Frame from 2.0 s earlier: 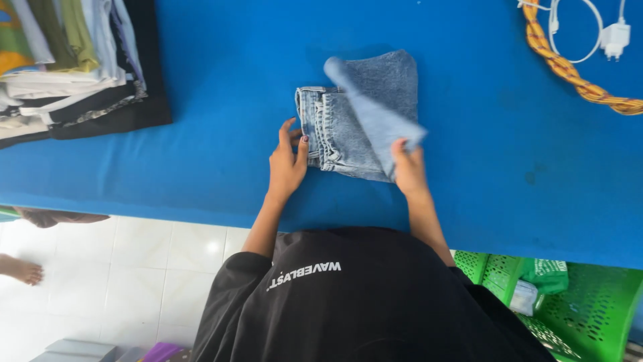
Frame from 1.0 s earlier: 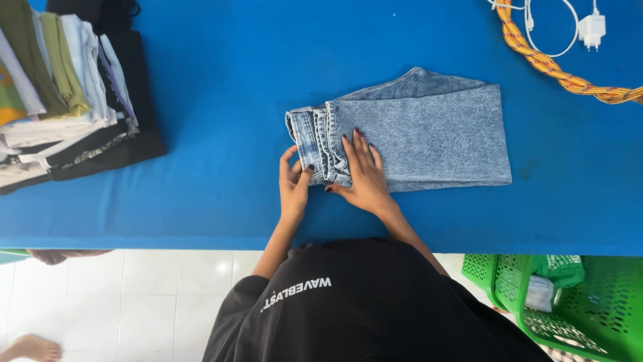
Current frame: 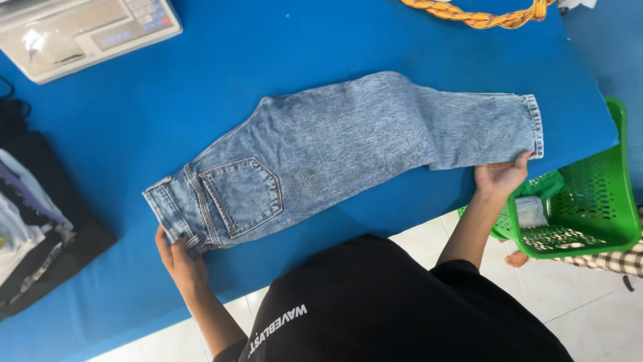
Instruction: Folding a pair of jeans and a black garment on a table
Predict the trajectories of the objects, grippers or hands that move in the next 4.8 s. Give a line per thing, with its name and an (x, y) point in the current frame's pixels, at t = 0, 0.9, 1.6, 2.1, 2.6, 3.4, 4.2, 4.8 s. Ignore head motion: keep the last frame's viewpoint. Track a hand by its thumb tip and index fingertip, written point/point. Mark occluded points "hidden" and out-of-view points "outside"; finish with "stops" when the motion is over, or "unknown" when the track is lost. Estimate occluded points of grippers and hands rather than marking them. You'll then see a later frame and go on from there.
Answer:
light blue denim jeans: (337, 146) (353, 163) (376, 155) (347, 169) (320, 131) (309, 128) (325, 120) (295, 122)
left hand: (182, 239)/(168, 221) (177, 224)/(138, 212) (185, 224)/(162, 217) (152, 258)/(129, 245) (121, 147)/(65, 141) (188, 167)/(134, 163) (168, 223)/(126, 201) (155, 150)/(113, 140)
right hand: (529, 150)/(516, 129) (563, 120)/(562, 113) (594, 145)/(587, 144) (523, 73)/(522, 69) unknown

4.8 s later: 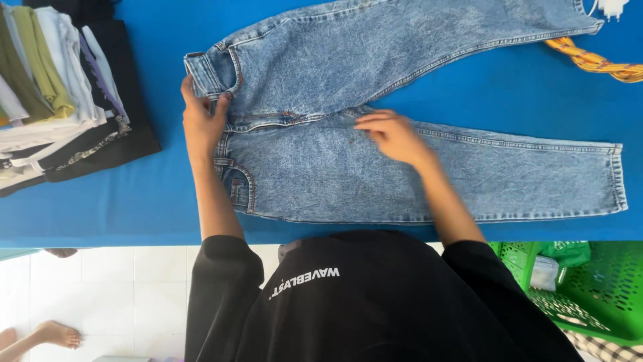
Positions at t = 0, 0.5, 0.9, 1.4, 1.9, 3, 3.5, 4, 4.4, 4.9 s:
light blue denim jeans: (357, 116) (351, 118) (342, 109) (349, 112) (351, 108) (352, 94) (364, 113) (392, 169) (401, 169) (402, 181)
left hand: (222, 99)/(190, 78) (210, 92)/(173, 64) (194, 86)/(161, 67) (184, 73)/(151, 59) (187, 73)/(155, 48) (182, 53)/(180, 42) (171, 90)/(163, 72) (207, 193)/(228, 200) (270, 146)/(281, 143) (355, 136)/(353, 134)
right hand: (377, 131)/(360, 124) (330, 111)/(343, 95) (323, 94)/(335, 82) (337, 96)/(348, 99) (351, 82)/(358, 92) outside (596, 127)/(601, 130) (619, 205)/(631, 201) (625, 176)/(633, 180) (600, 127)/(608, 130)

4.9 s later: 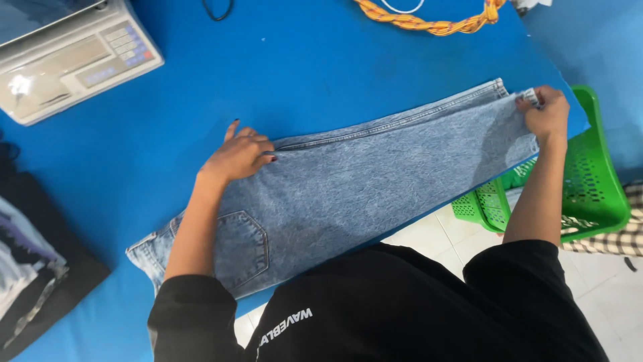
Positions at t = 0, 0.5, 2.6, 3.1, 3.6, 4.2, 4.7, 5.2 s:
light blue denim jeans: (337, 191) (336, 181) (337, 153) (329, 155) (331, 154) (320, 136) (306, 141) (303, 151)
left hand: (272, 160)/(272, 157) (270, 136)/(264, 150) (128, 173)/(133, 181) (112, 174)/(108, 183) (91, 165)/(91, 169) (86, 134)/(95, 167) (79, 148)/(76, 167) (194, 164)/(165, 140)
right hand: (519, 100)/(527, 102) (521, 80)/(519, 71) unknown

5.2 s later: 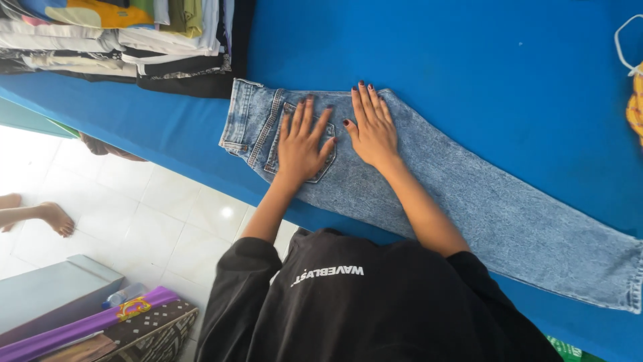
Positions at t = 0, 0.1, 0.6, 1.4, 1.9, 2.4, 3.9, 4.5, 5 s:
light blue denim jeans: (422, 176) (422, 176) (422, 176) (402, 202) (395, 198) (398, 201) (430, 209) stops
left hand: (338, 138)/(332, 106) (337, 140)/(328, 107) (389, 122)/(398, 96) (394, 130)/(382, 129) (428, 181)/(441, 173) (426, 267)/(447, 260) (384, 175)/(388, 147) (413, 178)/(418, 148) (410, 165)/(418, 138)
right hand: (345, 121)/(354, 91) (351, 121)/(361, 89) (437, 186)/(451, 159) (634, 246)/(642, 245) (642, 285)/outside (633, 321)/(641, 331) (589, 249)/(621, 247) (509, 220)/(537, 204) (421, 184)/(437, 156)

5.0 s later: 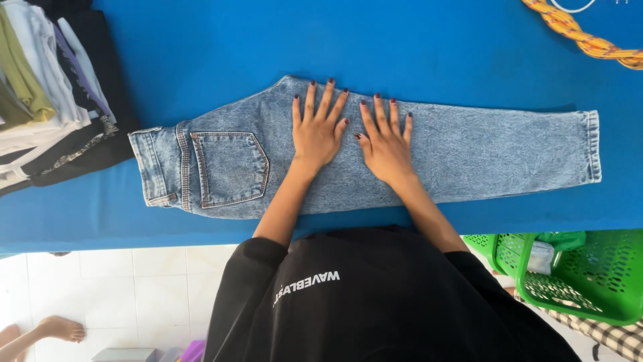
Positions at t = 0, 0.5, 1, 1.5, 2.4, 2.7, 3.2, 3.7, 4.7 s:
light blue denim jeans: (357, 153) (357, 153) (357, 153) (357, 153) (380, 137) (326, 109) (293, 120) (296, 125) (301, 125)
left hand: (347, 119)/(344, 90) (340, 109)/(339, 81) (343, 108)/(343, 80) (375, 168)/(373, 133) (400, 213)/(404, 170) (395, 184)/(399, 171) (382, 183)/(387, 171) (369, 212)/(378, 203) (212, 125)/(176, 133)
right hand: (364, 134)/(368, 101) (505, 135)/(526, 116) (555, 157)/(581, 148) (557, 195)/(596, 219) (552, 135)/(579, 107) (338, 107)/(346, 92) (216, 175)/(208, 168) (218, 179)/(223, 175) (372, 90)/(376, 67)

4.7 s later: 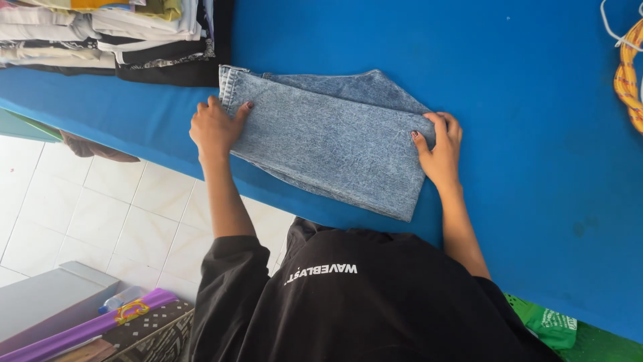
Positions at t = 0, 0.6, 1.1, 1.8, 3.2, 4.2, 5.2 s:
light blue denim jeans: (332, 139) (356, 126) (414, 110) (428, 121) (421, 118) (405, 147) (400, 113)
left hand: (254, 108)/(217, 102) (298, 67)/(268, 43) unknown
right hand: (414, 134)/(425, 116) (447, 169)/(461, 156) (446, 207)/(459, 199) (457, 180)/(467, 179) (447, 219)/(453, 190) (456, 226)/(454, 209) (453, 67)/(462, 57)

